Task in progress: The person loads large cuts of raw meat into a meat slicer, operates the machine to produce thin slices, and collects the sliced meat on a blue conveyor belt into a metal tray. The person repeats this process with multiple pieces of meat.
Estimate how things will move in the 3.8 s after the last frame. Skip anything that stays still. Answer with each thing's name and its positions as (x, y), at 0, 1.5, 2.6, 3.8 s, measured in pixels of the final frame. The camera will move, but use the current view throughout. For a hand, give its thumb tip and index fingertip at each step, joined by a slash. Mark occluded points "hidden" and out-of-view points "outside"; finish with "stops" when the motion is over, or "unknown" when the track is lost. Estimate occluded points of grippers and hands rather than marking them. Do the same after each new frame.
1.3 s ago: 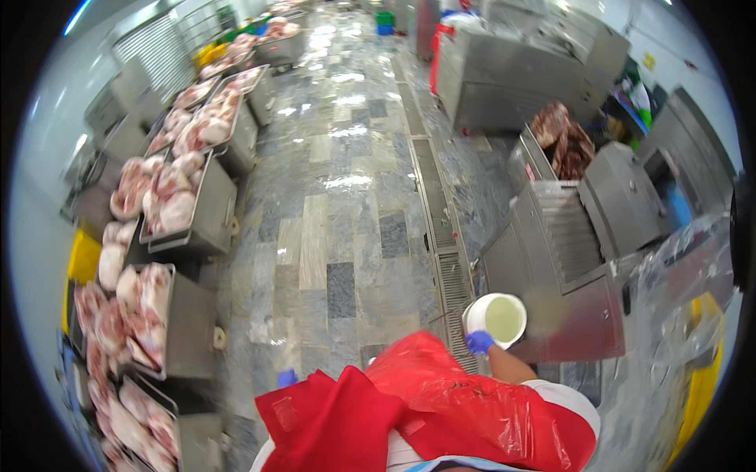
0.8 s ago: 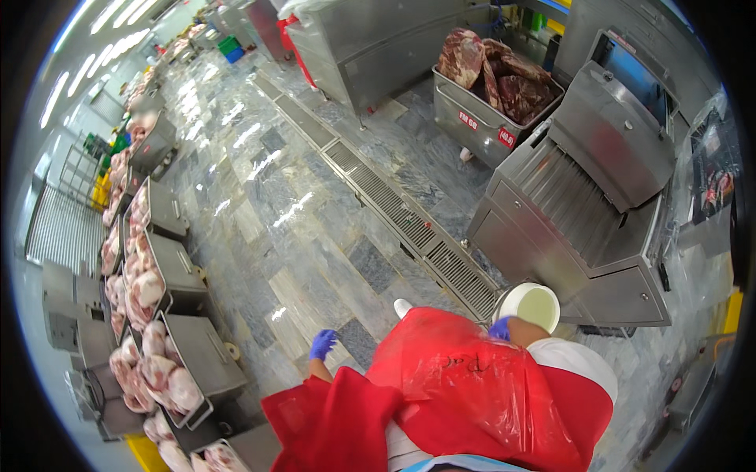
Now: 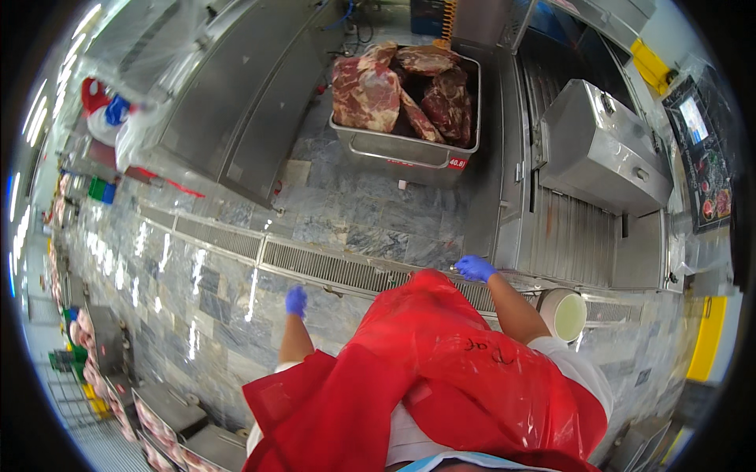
oblong red meat cut with fat streaks: (366, 94) (354, 90) (358, 72) (358, 72)
large round raw meat cut: (425, 59) (425, 59) (416, 65) (441, 82)
left hand: (296, 294)/(297, 298) (336, 100)/(343, 109) (393, 48)/(390, 54) (430, 58)/(431, 70)
right hand: (449, 273)/(452, 272) (392, 103)/(379, 120) (425, 84)/(428, 96) (450, 60)/(468, 67)

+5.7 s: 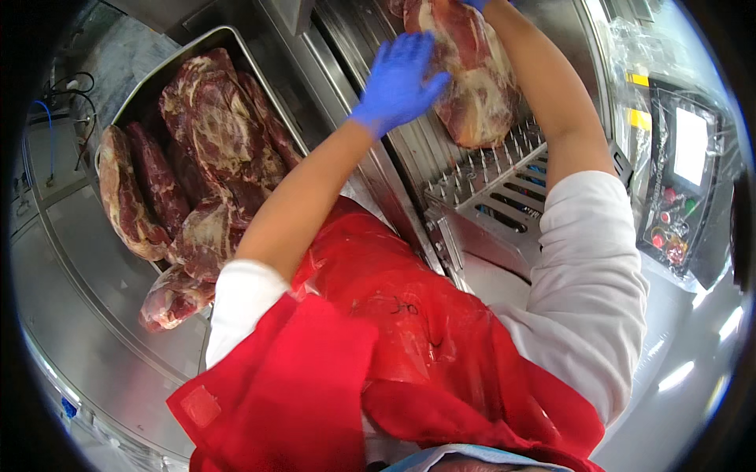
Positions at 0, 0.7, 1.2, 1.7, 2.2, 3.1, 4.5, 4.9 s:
left hand: (443, 77)/(429, 35) (167, 219)/(159, 199) (187, 254)/(176, 238) (192, 370)/(181, 366) (181, 405)/(173, 402) (131, 276)/(132, 277) (98, 133)/(102, 133) (79, 148)/(79, 152)
right hand: outside (645, 119)/(672, 131) (614, 81)/(620, 76) (144, 336)/(127, 274) (175, 298)/(148, 278) (173, 276)/(176, 267) (170, 100)/(197, 91) unknown

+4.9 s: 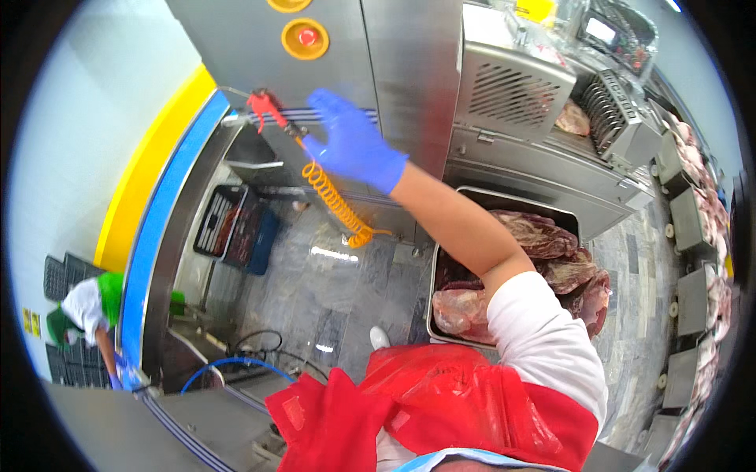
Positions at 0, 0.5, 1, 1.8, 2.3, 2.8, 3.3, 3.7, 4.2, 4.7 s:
left hand: (351, 386)/(350, 390) (297, 322)/(302, 324) (317, 359)/(315, 360) (471, 289)/(464, 287) (486, 296)/(474, 291) (475, 305)/(465, 302) (562, 311)/(551, 309) (554, 325)/(545, 323) (537, 358)/(528, 364) (532, 364)/(525, 369)
right hand: (309, 130)/(318, 97) (283, 64)/(293, 47) (462, 361)/(462, 364) (529, 410)/(525, 412) (532, 422)/(533, 419) (597, 381)/(593, 382) (616, 281)/(617, 280) (663, 138)/(659, 127) (610, 63)/(609, 50) (589, 47)/(587, 37)

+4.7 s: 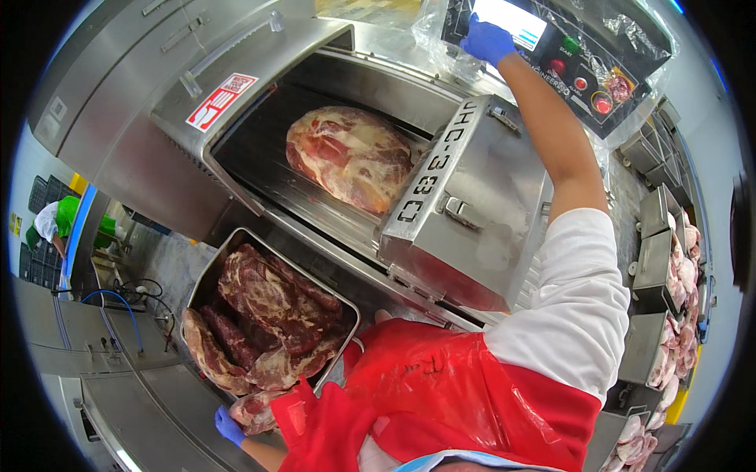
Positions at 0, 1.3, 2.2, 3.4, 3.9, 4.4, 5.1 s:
left hand: (220, 408)/(222, 408) (227, 414)/(229, 412) (230, 416)/(234, 417) outside (273, 461)/(274, 458) (228, 424)/(232, 424) (174, 354)/(179, 357)
right hand: (466, 40)/(475, 22) (487, 35)/(490, 10) (528, 58)/(544, 38) (273, 374)/(279, 369) (296, 366)/(302, 368) (314, 379)/(319, 381) (237, 353)/(241, 351)

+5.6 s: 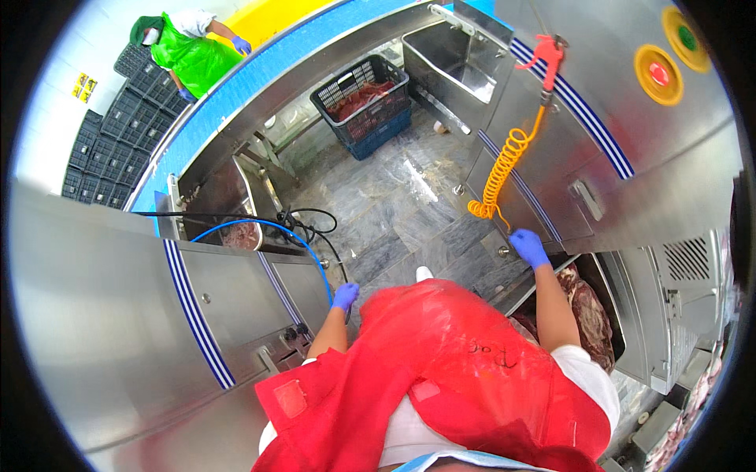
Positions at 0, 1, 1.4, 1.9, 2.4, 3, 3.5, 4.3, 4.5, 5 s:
small red meat trimming: hidden hidden hidden hidden (496, 9) (471, 18) hidden hidden hidden hidden
left hand: (360, 287)/(361, 292) (331, 145)/(334, 149) (366, 120)/(364, 126) (428, 10)/(431, 8) (495, 8)/(496, 7) (484, 12)/(481, 13) (503, 13)/(502, 14) (450, 6)/(454, 4) (450, 12)/(454, 14) (451, 18)/(450, 23)
right hand: (512, 239)/(515, 241) (464, 200)/(463, 208) (463, 117)/(464, 123) (518, 33)/(519, 37) (520, 48)/(520, 49) (517, 43)/(516, 45) stops

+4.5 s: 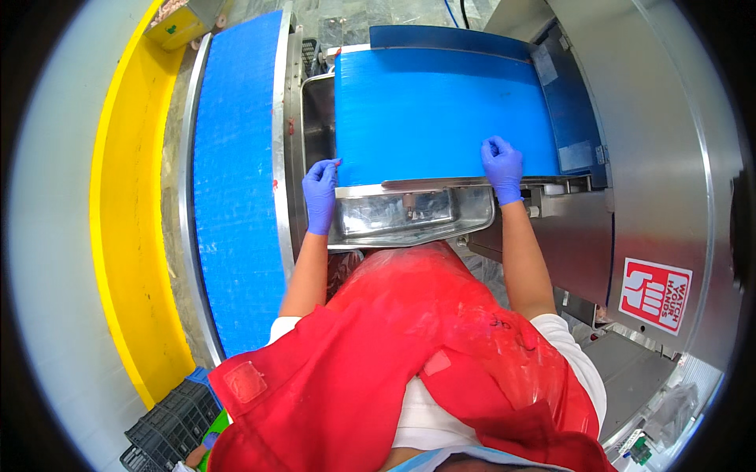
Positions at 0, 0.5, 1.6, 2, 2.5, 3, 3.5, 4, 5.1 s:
tiny meat scrap: hidden (529, 108) (529, 108) (404, 101) hidden hidden hidden hidden hidden
bunch of thin meat slices: hidden hidden hidden hidden (530, 103) (530, 103) (508, 88) (498, 79) (431, 76)
left hand: (334, 165)/(339, 161) (344, 172)/(352, 180) (360, 166)/(355, 166) (401, 101)/(396, 98) (360, 120)/(353, 123) (362, 122)/(356, 108) (452, 106)/(468, 84) (446, 105)/(450, 99) (427, 76)/(423, 71)

